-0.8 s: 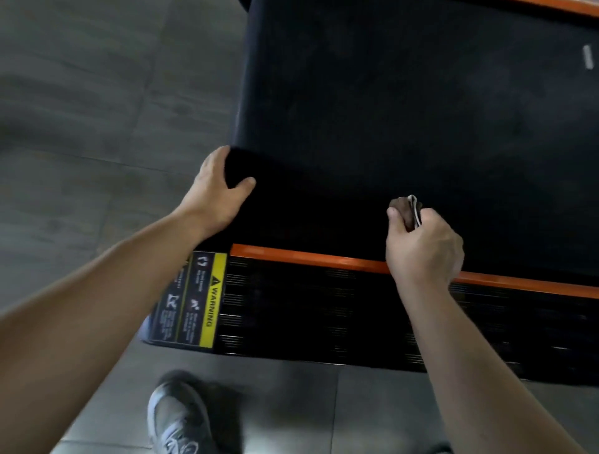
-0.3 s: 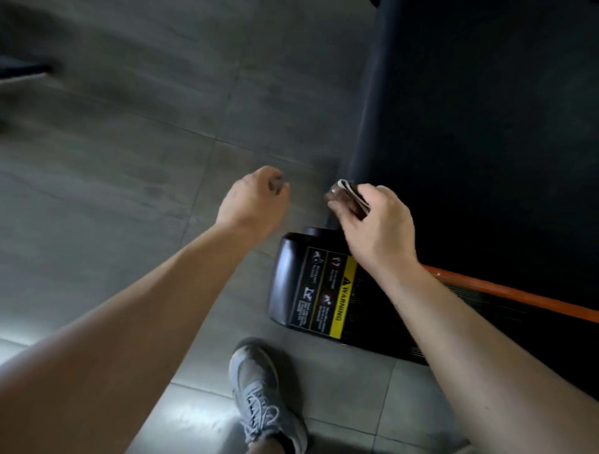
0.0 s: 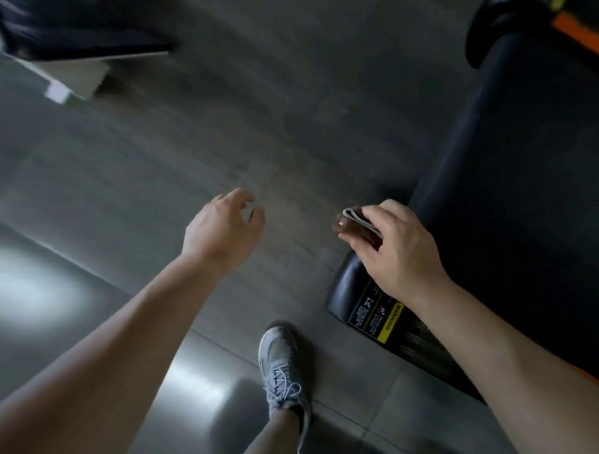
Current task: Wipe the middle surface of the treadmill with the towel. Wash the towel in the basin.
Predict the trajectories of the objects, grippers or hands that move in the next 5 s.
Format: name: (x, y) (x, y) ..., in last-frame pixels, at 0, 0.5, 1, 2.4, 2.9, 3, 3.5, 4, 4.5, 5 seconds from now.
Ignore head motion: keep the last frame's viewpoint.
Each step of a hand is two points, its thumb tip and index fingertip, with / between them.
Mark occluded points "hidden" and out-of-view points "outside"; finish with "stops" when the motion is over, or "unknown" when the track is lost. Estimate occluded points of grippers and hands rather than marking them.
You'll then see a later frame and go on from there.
brown folded towel: (358, 226) (103, 188) outside hidden hidden hidden hidden hidden hidden hidden
left hand: (259, 207)/(253, 198) outside outside outside unknown
right hand: (342, 234)/(358, 226) (68, 206)/(123, 186) outside unknown

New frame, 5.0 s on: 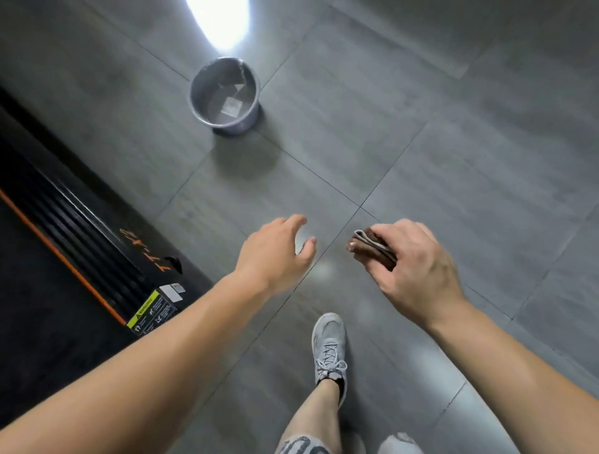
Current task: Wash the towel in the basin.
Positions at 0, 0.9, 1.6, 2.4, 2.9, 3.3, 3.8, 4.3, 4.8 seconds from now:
brown folded towel: (372, 247) (264, 51) (234, 53) (245, 60) (240, 52) (245, 59) (240, 49) (243, 59) (245, 67)
left hand: (312, 235)/(305, 218) (241, 68)/(238, 74) (221, 52)/(222, 59) (245, 66)/(239, 65) (235, 52)/(239, 63) (238, 59)/(236, 57) (235, 45)/(237, 50) (237, 54)/(235, 63) (237, 69)/(237, 69)
right hand: (358, 253)/(368, 238) (258, 58)/(263, 52) (233, 49)/(233, 50) (246, 55)/(249, 54) (238, 43)/(241, 41) (242, 52)/(244, 59) (240, 39)/(240, 42) (239, 44)/(241, 50) (243, 54)/(245, 56)

